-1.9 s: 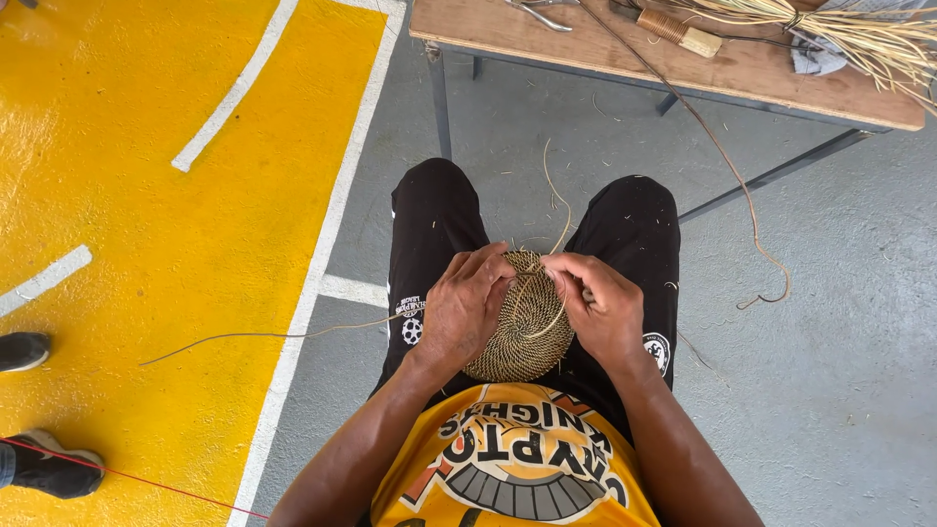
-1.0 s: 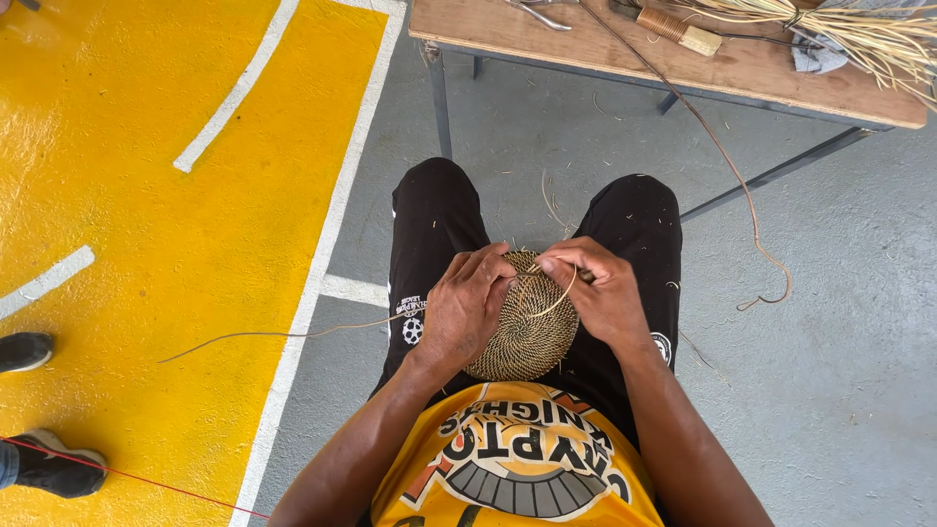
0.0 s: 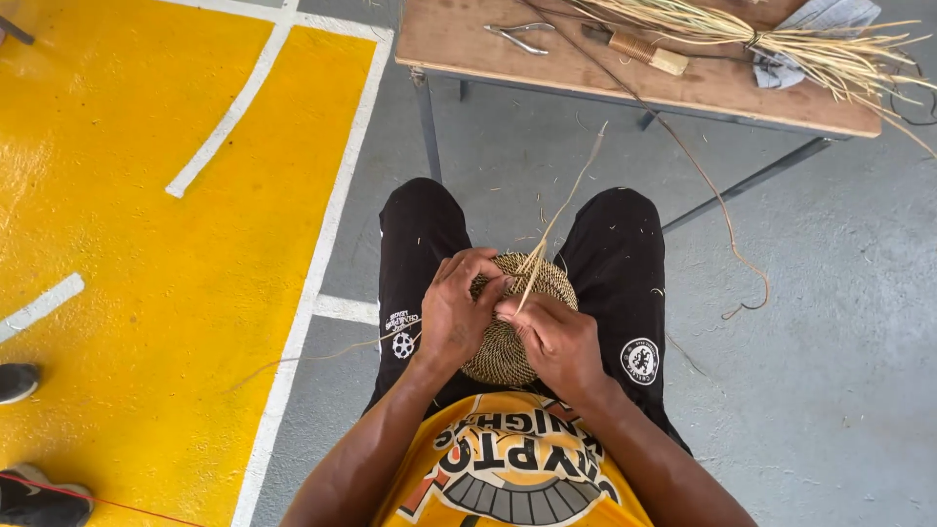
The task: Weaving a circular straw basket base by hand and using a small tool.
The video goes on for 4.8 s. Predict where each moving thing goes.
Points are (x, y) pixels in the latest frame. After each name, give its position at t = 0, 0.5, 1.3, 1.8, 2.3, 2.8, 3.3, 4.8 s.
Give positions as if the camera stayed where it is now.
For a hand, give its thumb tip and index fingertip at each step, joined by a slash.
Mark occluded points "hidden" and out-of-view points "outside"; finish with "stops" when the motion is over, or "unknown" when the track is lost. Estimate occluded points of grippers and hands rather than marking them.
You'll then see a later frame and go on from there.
pale straw weaving strand: (564, 208) (561, 193) (580, 201) (496, 356) (483, 400) (475, 415) (562, 157) (555, 147)
small blue-handled awl: hidden hidden hidden hidden (543, 404) (522, 423) hidden hidden
right hand: (508, 319)/(504, 313) (510, 340)/(499, 326) (522, 318)/(522, 298) (485, 400)/(487, 392) (465, 477)/(468, 464) (447, 507)/(448, 495) (521, 336)/(525, 310) (508, 302)/(511, 293)

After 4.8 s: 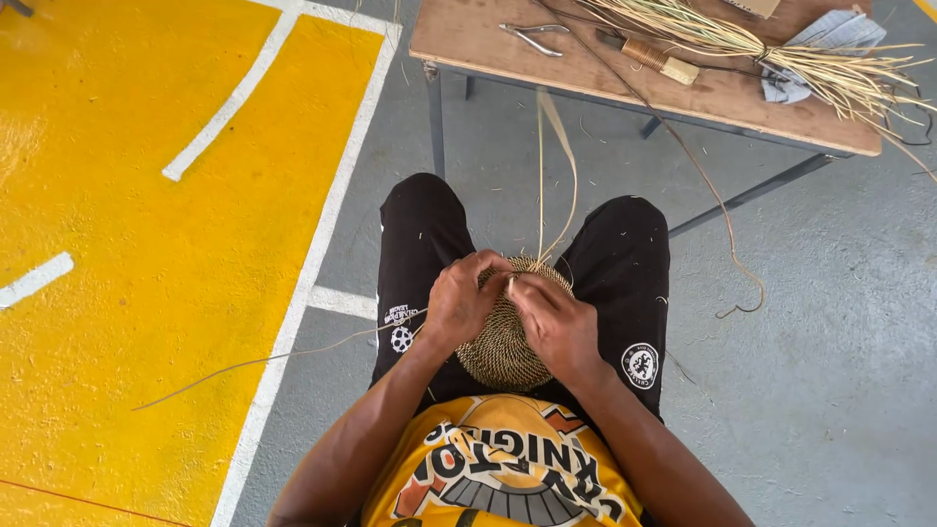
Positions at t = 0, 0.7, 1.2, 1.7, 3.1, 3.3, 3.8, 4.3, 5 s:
pale straw weaving strand: (564, 146) (625, 213) (621, 209) (573, 284) (569, 300) (572, 299) (573, 302) (605, 213) (575, 226)
small blue-handled awl: hidden hidden hidden hidden hidden hidden hidden (627, 362) (573, 368)
left hand: (505, 276)/(507, 271) (510, 294)/(515, 286) (508, 294)/(511, 286) (508, 293)/(511, 287) (511, 293)/(514, 287) (512, 293)/(514, 288) (513, 295)/(516, 289) (502, 283)/(503, 276) (504, 280)/(499, 277)
right hand: (509, 298)/(513, 289) (556, 264)/(552, 252) (550, 268)/(552, 257) (546, 270)/(547, 258) (535, 280)/(533, 275) (536, 278)/(535, 274) (536, 282)/(535, 277) (591, 333)/(616, 296) (459, 416)/(448, 386)

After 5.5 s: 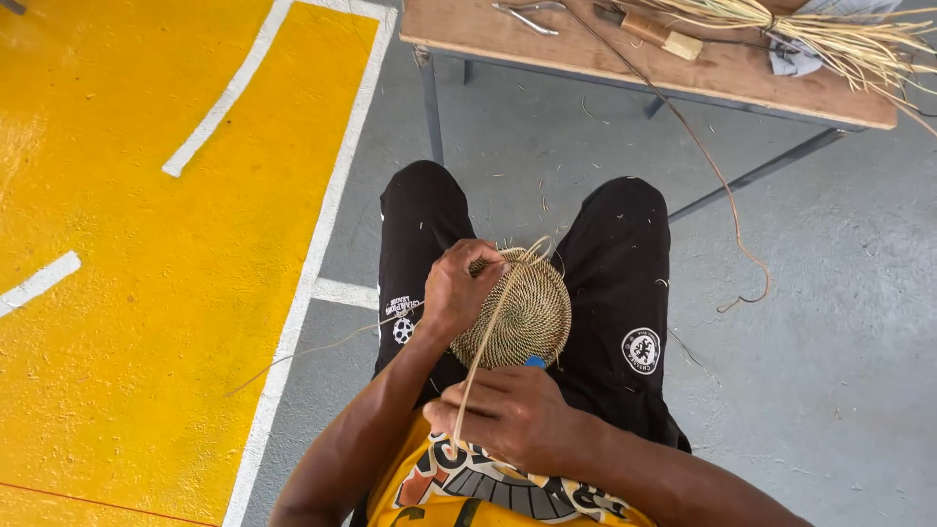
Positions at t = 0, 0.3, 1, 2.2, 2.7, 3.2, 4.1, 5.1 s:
pale straw weaving strand: (480, 347) (572, 286) (621, 362) (599, 266) (579, 249) (610, 274) stops
small blue-handled awl: (534, 363) hidden hidden (621, 216) (606, 213) (616, 211) (609, 211) (579, 233)
left hand: (503, 265)/(497, 266) (500, 263)/(497, 263) (521, 280)/(517, 274) (519, 299)/(521, 289) (519, 292)/(519, 286) (523, 298)/(517, 290) stops
right hand: (443, 413)/(440, 402) (501, 323)/(497, 297) (593, 357)/(581, 328) (583, 286)/(547, 285) (571, 287)/(546, 290) (578, 277)/(550, 279) (576, 275)/(542, 282) (573, 263)/(545, 277)

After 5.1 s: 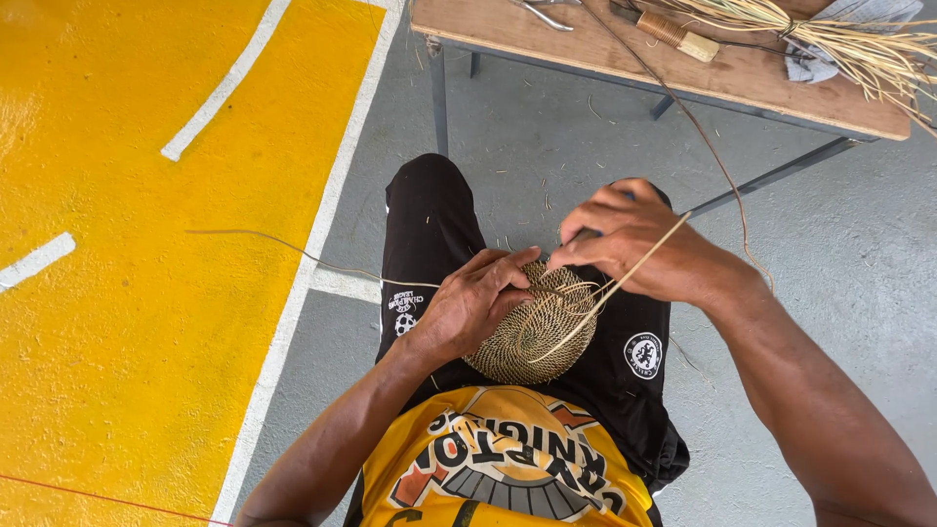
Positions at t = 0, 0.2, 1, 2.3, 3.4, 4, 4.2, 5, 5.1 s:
round woven straw basket base: (530, 322) (532, 320) (507, 314) stops
pale straw weaving strand: (622, 281) (617, 279) (646, 318) (640, 400) (551, 390) (608, 391) (585, 392) (596, 406) (621, 425)
small blue-handled awl: (589, 234) (579, 243) (628, 247) (602, 292) (582, 251) (580, 256) (580, 260) (575, 264) (573, 264)
left hand: (530, 300)/(523, 284) (532, 301)/(518, 290) (504, 272)/(496, 258) (511, 266)/(499, 249) (514, 269)/(508, 261) (510, 271)/(508, 254) (508, 271)/(507, 253) (506, 271)/(506, 266) (507, 271)/(504, 265)
right hand: (582, 265)/(553, 277) (584, 273)/(547, 284) (616, 259)/(619, 241) (621, 224)/(613, 210) (542, 241)/(541, 233) (544, 250)/(545, 242) (544, 251)/(544, 245) (541, 255)/(540, 247) (539, 258)/(538, 250)

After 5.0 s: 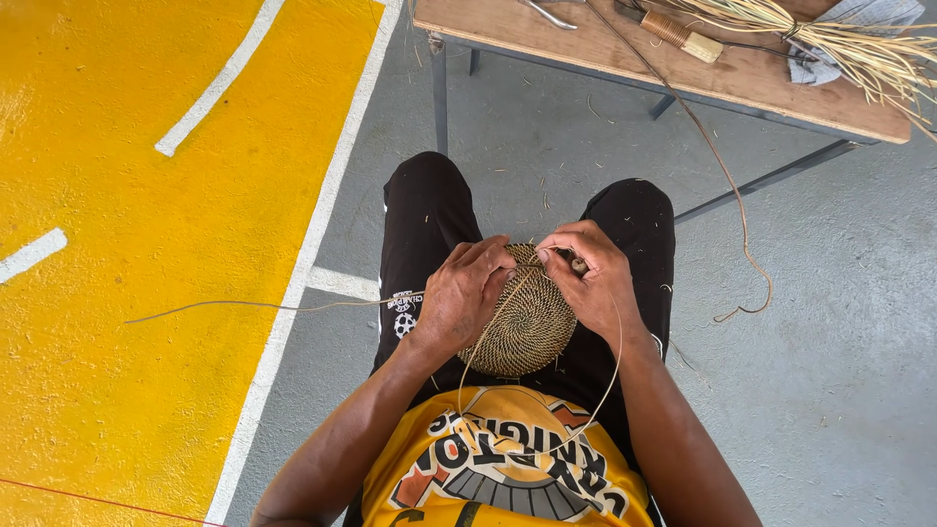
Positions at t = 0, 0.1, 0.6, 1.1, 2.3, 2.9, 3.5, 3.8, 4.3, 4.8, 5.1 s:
pale straw weaving strand: (597, 407) (622, 426) (588, 401) (608, 418) (637, 404) (563, 344) (596, 213) (594, 242) (609, 144) (456, 224) (455, 201)
small blue-handled awl: (577, 263) (575, 264) (566, 266) (565, 268) (579, 279) (570, 262) (622, 258) hidden hidden hidden hidden
right hand: (543, 255)/(541, 247) (540, 257)/(540, 249) (533, 264)/(529, 257) (531, 265)/(529, 257) (535, 278)/(527, 266) (530, 262)/(525, 252) (581, 240)/(592, 209) (496, 308)/(499, 291) (503, 337)/(501, 307) (481, 364)/(461, 354) (476, 372)/(461, 358)

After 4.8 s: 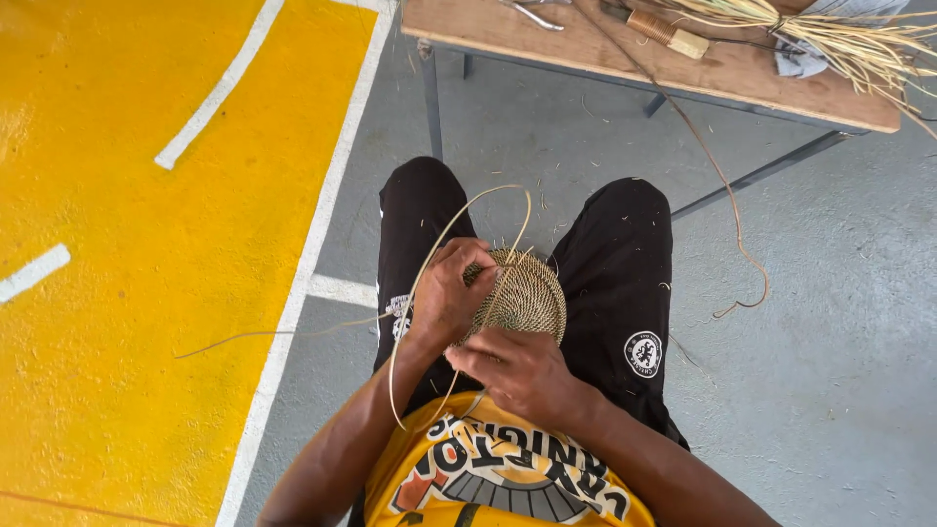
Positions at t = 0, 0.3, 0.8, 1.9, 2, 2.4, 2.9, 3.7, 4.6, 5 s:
pale straw weaving strand: (447, 227) (444, 204) (588, 154) (590, 146) (593, 144) (560, 195) (597, 186) (564, 286) (562, 209) (601, 196)
left hand: (494, 272)/(487, 267) (496, 274)/(489, 275) (483, 276)/(486, 265) (487, 273)/(486, 263) (486, 269)/(486, 261) (486, 267)/(487, 259) (496, 279)/(499, 265) (498, 285)/(497, 250) (496, 276)/(491, 268) (496, 274)/(492, 265)
right hand: (476, 365)/(455, 356) (471, 373)/(455, 360) (505, 269)/(504, 263) (501, 304)/(506, 282) (498, 300)/(505, 277) (461, 399)/(452, 388) (516, 248)/(510, 232) (532, 266)/(529, 254) (546, 266)/(549, 242) (500, 308)/(498, 291)

